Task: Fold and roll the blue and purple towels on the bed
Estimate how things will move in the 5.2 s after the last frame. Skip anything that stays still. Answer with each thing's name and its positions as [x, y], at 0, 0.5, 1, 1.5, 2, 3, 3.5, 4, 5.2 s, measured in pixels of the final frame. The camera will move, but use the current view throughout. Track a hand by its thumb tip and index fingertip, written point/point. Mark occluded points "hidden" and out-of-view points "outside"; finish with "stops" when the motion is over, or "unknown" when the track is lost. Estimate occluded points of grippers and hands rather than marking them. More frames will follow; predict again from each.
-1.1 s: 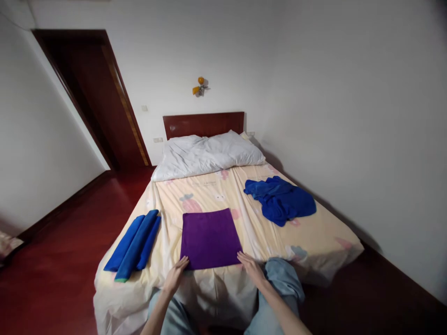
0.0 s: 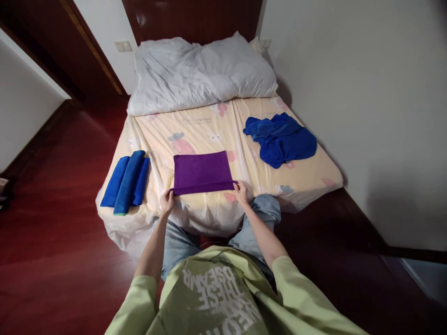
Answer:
purple towel: [203, 172] [203, 173] [203, 174] [203, 173] [202, 173] [202, 172] [203, 182] [203, 178] [203, 178]
left hand: [173, 190]/[175, 191] [173, 189]/[175, 190] [175, 189]/[175, 189] [174, 188]/[175, 189] [175, 188]/[175, 188] [175, 195]/[180, 189] [175, 206]/[181, 199] [176, 193]/[176, 194] [176, 188]/[176, 193]
right hand: [235, 182]/[233, 183] [234, 182]/[233, 183] [234, 182]/[233, 183] [234, 182]/[233, 182] [232, 183]/[233, 183] [231, 190]/[224, 183] [236, 201]/[228, 193] [232, 187]/[233, 190] [233, 183]/[233, 187]

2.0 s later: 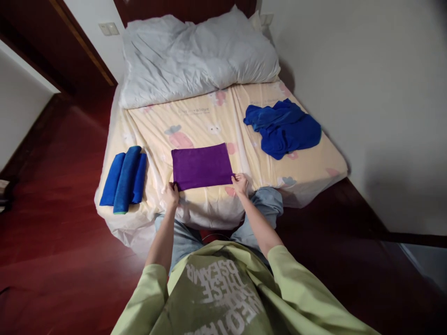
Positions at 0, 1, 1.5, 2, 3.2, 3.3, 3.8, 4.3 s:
purple towel: [202, 167] [202, 166] [204, 177] [203, 173] stops
left hand: [175, 184]/[175, 184] [174, 191]/[180, 184] [175, 202]/[181, 195] [175, 189]/[176, 190] [175, 184]/[176, 189] [176, 184]/[176, 189] [176, 185]/[172, 184] [182, 192]/[181, 182]
right hand: [233, 176]/[234, 176] [231, 183]/[224, 177] [238, 195]/[228, 187] [233, 181]/[233, 183] [233, 177]/[233, 181] [234, 177]/[234, 181] [232, 183]/[227, 178] [232, 187]/[229, 176]

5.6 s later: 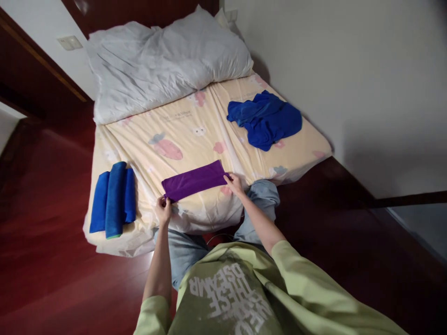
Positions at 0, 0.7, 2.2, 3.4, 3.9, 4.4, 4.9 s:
purple towel: [195, 181] [195, 182] [194, 177] [194, 176] [190, 179] [184, 179] [132, 205]
left hand: [169, 198]/[167, 197] [171, 200]/[167, 198] [167, 190]/[167, 192] [166, 185]/[164, 188] [174, 191]/[176, 184] [165, 198]/[170, 192] [143, 239]/[145, 224]
right hand: [226, 176]/[229, 181] [225, 176]/[227, 177] [221, 170]/[221, 171] [220, 165]/[222, 164] [215, 174]/[209, 171] [209, 162]/[201, 165] [141, 173]/[135, 176]

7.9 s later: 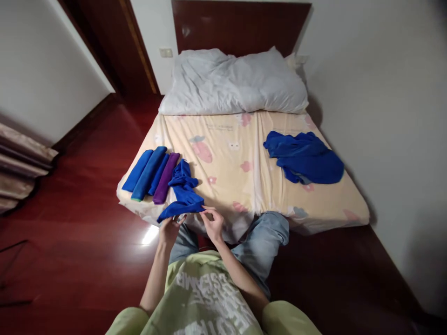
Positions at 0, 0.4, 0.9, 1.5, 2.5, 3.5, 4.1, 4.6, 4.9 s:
long blue towel: [182, 191] [186, 197] [189, 197] [182, 215] [174, 227] [216, 203] [236, 175] [239, 163] [227, 193]
left hand: [172, 212]/[179, 207] [183, 211]/[183, 209] [204, 221]/[206, 217] [156, 238]/[170, 233] unknown
right hand: [202, 212]/[202, 214] [202, 227]/[198, 220] [209, 228]/[202, 228] [199, 241]/[199, 236] [240, 240]/[244, 238] [337, 203]/[335, 199] [343, 161]/[343, 160] [331, 180]/[331, 177] [292, 214]/[290, 214]

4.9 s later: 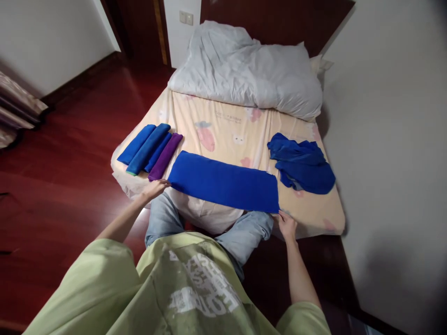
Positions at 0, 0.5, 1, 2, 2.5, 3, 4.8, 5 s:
long blue towel: [223, 183] [224, 184] [221, 187] [226, 172] [225, 170] [225, 170] [228, 171] [229, 171]
left hand: [164, 187]/[171, 187] [181, 164]/[184, 165] [182, 158]/[182, 157] [195, 157]/[194, 148] [177, 211]/[181, 204] [189, 218]/[191, 218] unknown
right hand: [279, 214]/[277, 214] [285, 193]/[281, 190] [271, 176]/[273, 173] [278, 165]/[280, 165] [266, 199]/[271, 195] [220, 205]/[223, 201] [227, 188]/[227, 182] [226, 188]/[227, 184]

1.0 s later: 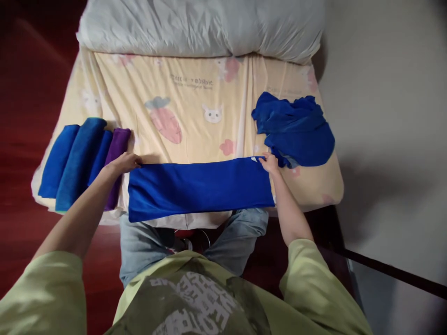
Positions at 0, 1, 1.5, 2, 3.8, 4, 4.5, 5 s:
long blue towel: [201, 188] [204, 168] [200, 171] [200, 171] [203, 172] [204, 171] [206, 170] [206, 168]
left hand: [140, 165]/[140, 163] [153, 164]/[149, 151] [152, 236]/[156, 225] [172, 235]/[175, 232] unknown
right hand: [260, 159]/[261, 154] [266, 144]/[269, 141] [256, 194]/[261, 186] [201, 220]/[205, 213] [206, 193]/[205, 186] stops

